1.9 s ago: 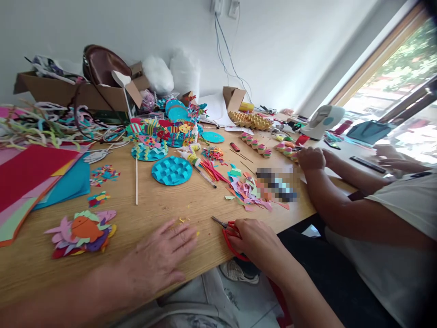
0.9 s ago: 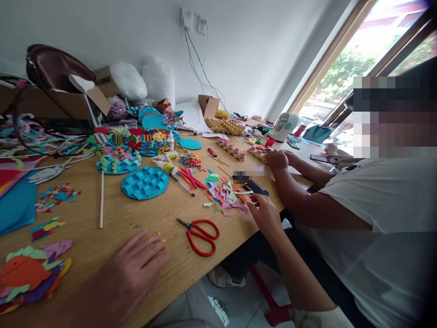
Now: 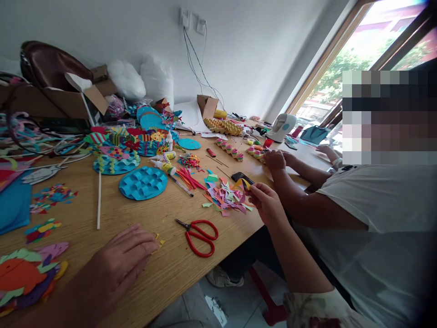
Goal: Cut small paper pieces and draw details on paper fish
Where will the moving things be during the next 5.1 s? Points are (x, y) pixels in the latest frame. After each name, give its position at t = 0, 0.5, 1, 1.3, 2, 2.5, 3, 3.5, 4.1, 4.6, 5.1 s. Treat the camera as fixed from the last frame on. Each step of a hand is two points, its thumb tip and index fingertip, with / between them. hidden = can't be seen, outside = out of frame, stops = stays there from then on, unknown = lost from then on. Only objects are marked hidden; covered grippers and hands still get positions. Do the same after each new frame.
yellow paper piece: (243, 184) (233, 190) (171, 226) (175, 228) (145, 222) (133, 227) (144, 225) (150, 232) (164, 254) (161, 243) (178, 231)
left hand: (144, 259)/(162, 250) (148, 264)/(167, 254) (167, 255)/(178, 235) (166, 244)/(167, 243) (159, 237)/(155, 241) (152, 236)/(145, 240) (158, 250)/(155, 251) (161, 259)/(159, 260) (167, 282)/(166, 287) (156, 258)/(148, 275) (152, 252)/(159, 254)
right hand: (249, 186)/(250, 191) (238, 195)/(241, 200) (190, 252)/(190, 261) (181, 253)/(182, 265) (165, 254)/(168, 264) (157, 257)/(155, 270) (206, 227)/(209, 235) (216, 222)/(218, 226) (156, 243)/(165, 249) (166, 229)/(170, 236) (181, 223)/(183, 227)

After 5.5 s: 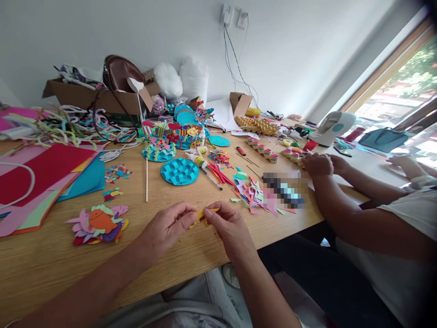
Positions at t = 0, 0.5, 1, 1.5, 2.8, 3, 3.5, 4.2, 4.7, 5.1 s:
red-handled scissors: (227, 221) (227, 221) (227, 221) (227, 221) (223, 264) (224, 263) (231, 262) (246, 250) (237, 235) (230, 224)
yellow paper piece: (201, 216) (196, 220) (191, 220) (186, 225) (201, 218) (208, 217) (218, 223) (211, 223) (188, 222) (186, 224)
forked yellow paper scrap: hidden hidden (216, 237) (254, 225) stops
left hand: (196, 213)/(198, 223) (191, 219)/(184, 232) (188, 218)/(178, 232) (186, 229)/(181, 233) (202, 219)/(197, 224) (208, 219)/(203, 224) (223, 226)/(217, 229) (214, 221)/(210, 225) (187, 222)/(187, 227) (185, 223)/(184, 223)
right hand: (204, 210)/(206, 214) (200, 213)/(201, 225) (211, 217)/(216, 232) (252, 213)/(253, 217) (208, 269)/(217, 272) (208, 262)/(221, 273) (216, 250)/(224, 270) (232, 241)/(236, 259) unknown

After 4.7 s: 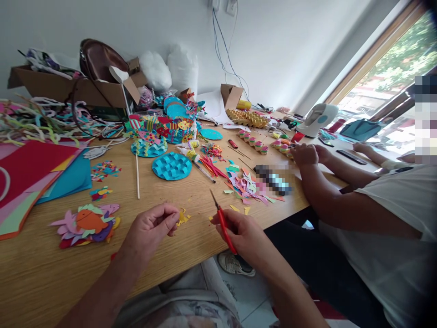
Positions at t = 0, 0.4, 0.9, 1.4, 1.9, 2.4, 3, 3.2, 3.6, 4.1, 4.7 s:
red-handled scissors: (230, 225) (224, 215) (195, 209) (193, 207) (194, 243) (191, 245) (192, 248) (194, 249) (195, 250) (198, 248) (202, 244)

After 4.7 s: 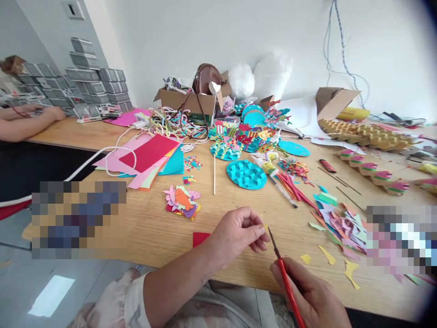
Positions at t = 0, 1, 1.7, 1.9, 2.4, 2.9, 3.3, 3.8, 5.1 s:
red-handled scissors: (284, 273) (276, 268) (279, 269) (277, 264) (278, 266) (276, 268) (275, 267) (277, 270) (278, 275)
right hand: (271, 268)/(277, 288) (267, 259)/(276, 275) (268, 260)/(267, 267) (268, 261)/(268, 266) (267, 262)/(264, 262) (269, 262)/(277, 276) (266, 260)/(276, 273) (267, 263)/(283, 282) (268, 269)/(284, 288)

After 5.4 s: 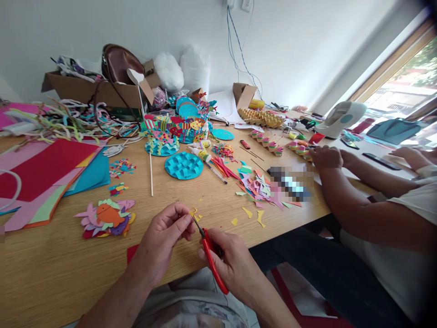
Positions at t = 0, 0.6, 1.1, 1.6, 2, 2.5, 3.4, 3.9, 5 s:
red-handled scissors: (209, 252) (211, 251) (212, 249) (212, 235) (211, 218) (208, 219) (204, 247) (204, 248) (209, 249)
yellow paper piece: (193, 215) (195, 218) (194, 217) (195, 220) (195, 224) (194, 222) (187, 215) (187, 215) (189, 218)
left hand: (196, 215)/(193, 220) (199, 219)/(195, 224) (196, 217)/(192, 220) (197, 220)/(191, 224) (199, 225)/(193, 230) (197, 225)/(193, 229) (192, 217)/(190, 218) (190, 217)/(188, 219) (194, 219)/(191, 222)
right hand: (199, 251)/(209, 258) (203, 249)/(212, 257) (202, 250)/(215, 259) (195, 239)/(203, 243) (195, 226)/(199, 223) (196, 226)/(200, 227) (199, 243)/(204, 252) (197, 244)/(206, 252) (202, 249)/(213, 259)

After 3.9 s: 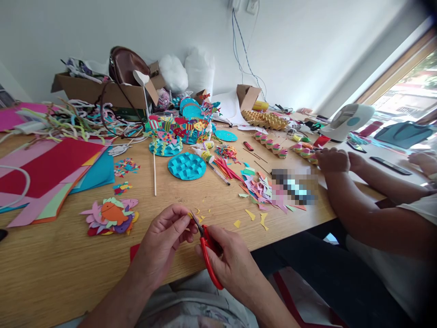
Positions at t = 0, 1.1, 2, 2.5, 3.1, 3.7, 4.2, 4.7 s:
red-handled scissors: (206, 249) (212, 251) (211, 253) (211, 251) (213, 252) (216, 248) (219, 242) (215, 241)
yellow paper piece: (190, 215) (192, 219) (191, 218) (192, 219) (192, 220) (173, 218) (120, 184) (123, 186)
left hand: (194, 217)/(191, 220) (197, 220)/(194, 223) (195, 218)/(192, 222) (198, 221)/(194, 225) (198, 221)/(193, 224) (173, 220)/(171, 222) (121, 183)/(121, 187) (121, 178)/(126, 180)
right hand: (200, 244)/(208, 253) (204, 250)/(215, 260) (205, 249)/(215, 258) (204, 248)/(216, 258) (205, 250)/(218, 260) (209, 241)/(218, 252) (212, 237)/(220, 249) (212, 238)/(217, 245)

